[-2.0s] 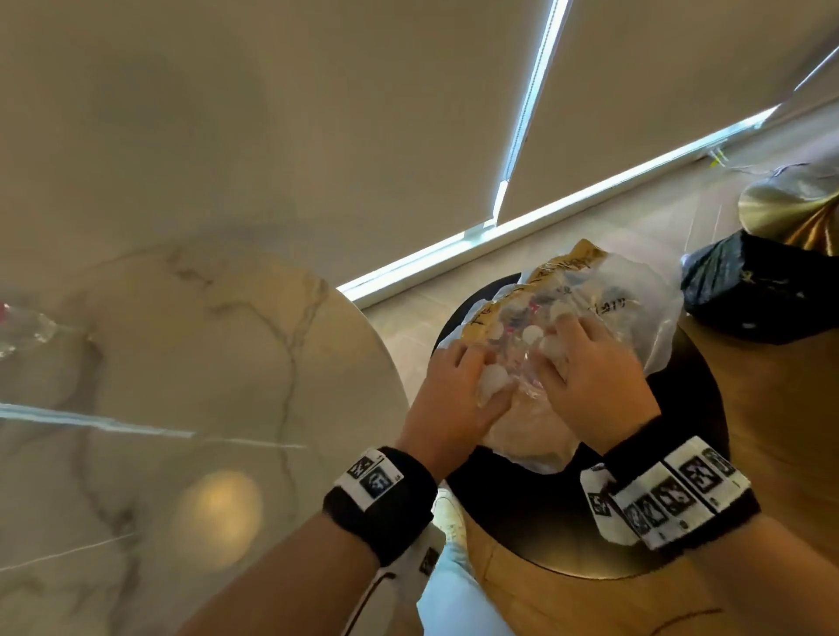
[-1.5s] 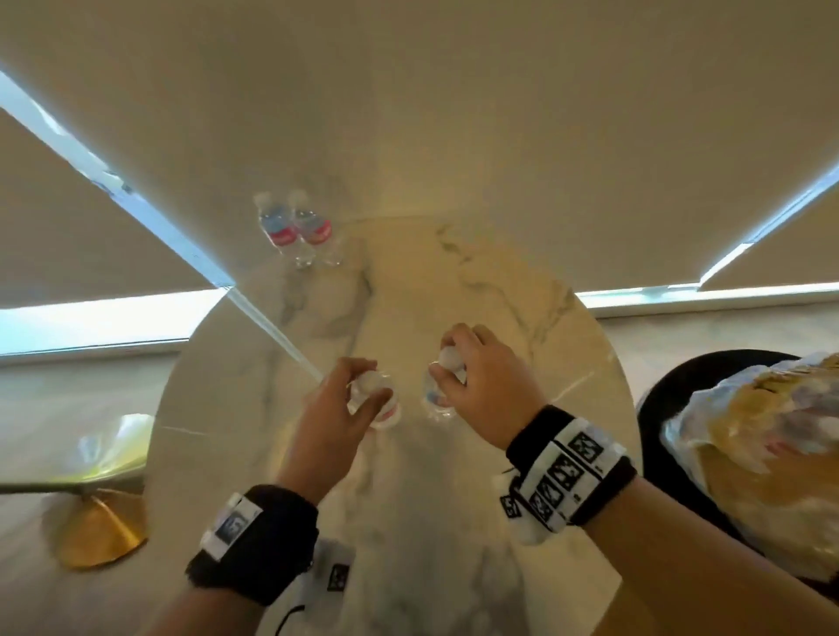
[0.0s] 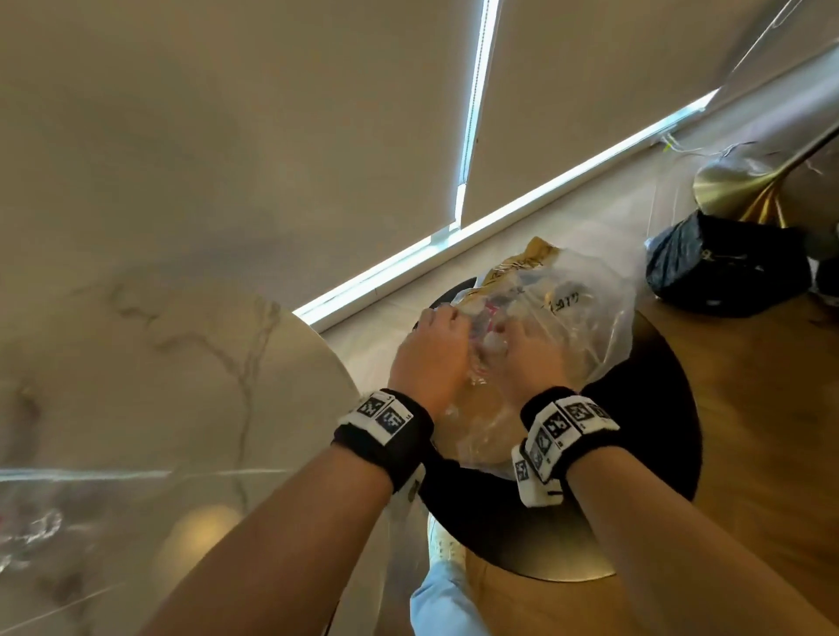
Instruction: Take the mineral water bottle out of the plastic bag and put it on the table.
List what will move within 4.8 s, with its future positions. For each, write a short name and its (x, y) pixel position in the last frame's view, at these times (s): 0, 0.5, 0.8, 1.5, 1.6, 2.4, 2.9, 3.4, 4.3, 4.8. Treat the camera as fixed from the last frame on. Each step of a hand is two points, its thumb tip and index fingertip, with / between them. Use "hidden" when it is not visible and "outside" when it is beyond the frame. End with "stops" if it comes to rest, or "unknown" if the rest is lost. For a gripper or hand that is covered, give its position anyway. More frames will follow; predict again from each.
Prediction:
small clear water bottle: hidden hidden (468, 354) outside outside outside stops
small clear water bottle: hidden hidden (510, 362) (73, 571) (53, 569) (2, 631) hidden hidden (41, 576) (41, 576)
small clear water bottle: hidden hidden hidden hidden hidden hidden hidden (464, 320) outside outside
small clear water bottle: hidden hidden hidden hidden hidden hidden hidden (501, 330) (108, 625) (80, 616)
left hand: (471, 342)/(467, 320) (475, 348)/(465, 327) (477, 344)/(458, 338) outside outside outside (493, 341)/(484, 337) (476, 322)/(460, 309) outside outside
right hand: (480, 343)/(493, 333) (482, 356)/(494, 339) (492, 363)/(507, 341) outside outside (249, 459)/(286, 463) (496, 336)/(515, 323) (487, 342)/(510, 313) outside/(60, 619) outside/(50, 593)

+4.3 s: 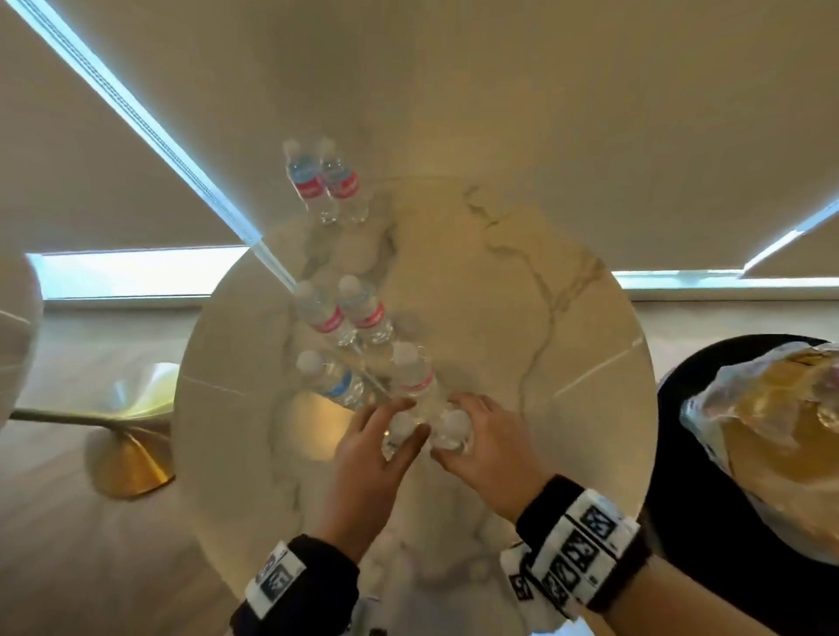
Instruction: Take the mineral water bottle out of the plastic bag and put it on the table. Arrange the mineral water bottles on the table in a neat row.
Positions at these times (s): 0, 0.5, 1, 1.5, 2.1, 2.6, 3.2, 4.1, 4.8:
small clear water bottle: (325, 316) (325, 316) (325, 316) (325, 316) (325, 316) (325, 316) (325, 316) (328, 312) (375, 185)
small clear water bottle: (366, 311) (366, 311) (366, 311) (366, 311) (366, 311) (366, 311) (366, 311) (359, 308) (406, 183)
small clear water bottle: (402, 431) (382, 415) stops
small clear water bottle: (451, 429) (430, 408) stops
small clear water bottle: hidden hidden hidden hidden hidden outside (447, 468) stops
small clear water bottle: hidden hidden hidden hidden outside outside (494, 468) (512, 465) (512, 465)
left hand: (425, 430)/(415, 406) (383, 431)/(358, 383) outside outside outside outside (483, 496)/(454, 433) (328, 308)/(321, 276) (371, 166)/(372, 149)
right hand: (431, 456)/(446, 405) (412, 438)/(451, 383) outside outside outside outside (486, 510)/(485, 452) (340, 311)/(337, 282) (396, 149)/(407, 142)

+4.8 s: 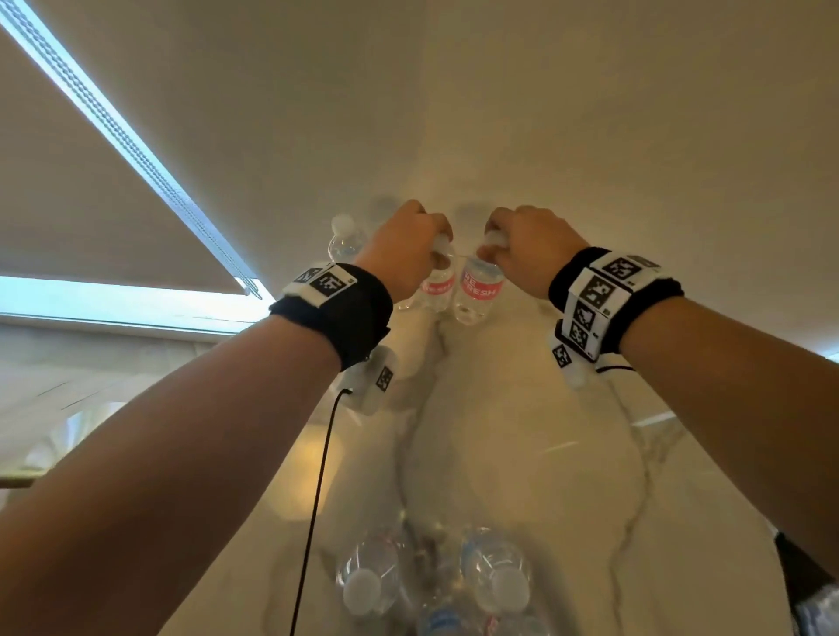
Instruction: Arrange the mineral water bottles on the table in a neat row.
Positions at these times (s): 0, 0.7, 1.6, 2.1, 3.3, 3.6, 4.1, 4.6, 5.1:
small clear water bottle: (439, 279) (437, 273) (435, 244) stops
small clear water bottle: (480, 282) (475, 272) (478, 258) stops
small clear water bottle: (371, 573) (371, 573) (361, 454) (349, 299) (346, 289) stops
small clear water bottle: (496, 569) (496, 569) (460, 437) (397, 299) stops
small clear water bottle: (446, 620) (446, 620) (446, 620) (446, 620) outside (450, 535) (439, 306) (438, 306) (431, 290)
small clear water bottle: (516, 626) (516, 626) (516, 626) (516, 626) outside (515, 559) (482, 316) (479, 312) (496, 334)
left hand: (445, 263)/(446, 240) (439, 249)/(434, 208) (366, 441)/(349, 416) (353, 277)/(333, 267) outside (468, 574)/(471, 520) (447, 297)/(451, 271) (451, 296)/(449, 251) outside
right hand: (482, 249)/(493, 238) (470, 262)/(486, 211) (438, 429)/(471, 417) (378, 285)/(392, 271) outside (528, 589)/(518, 540) (491, 305)/(479, 282) (488, 311)/(474, 262) outside

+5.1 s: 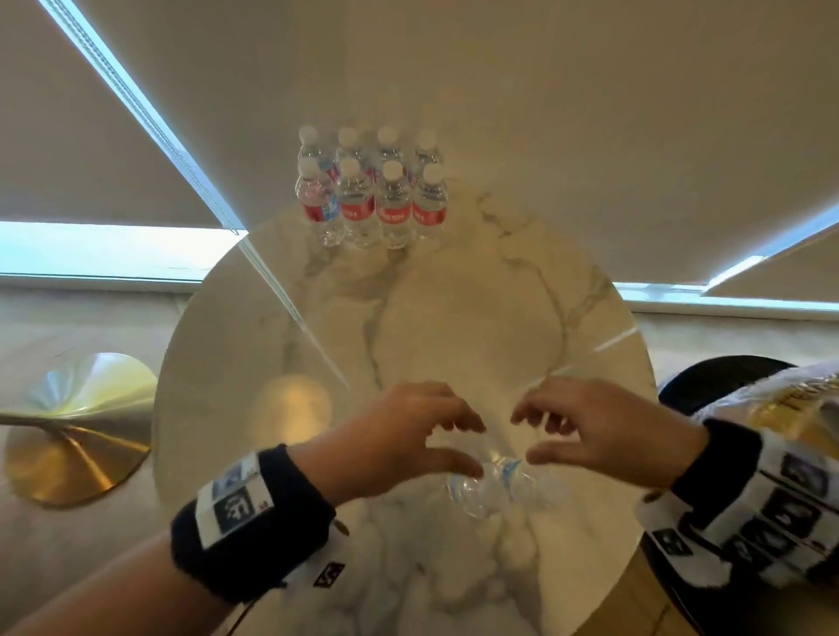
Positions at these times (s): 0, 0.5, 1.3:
small clear water bottle: (475, 489) (472, 440) (467, 222)
small clear water bottle: (527, 483) (525, 436) (489, 183)
left hand: (482, 470)/(485, 427) (499, 437)/(501, 406) (482, 187)/(482, 169)
right hand: (524, 458)/(513, 423) (543, 446)/(538, 419) (496, 157)/(495, 142)

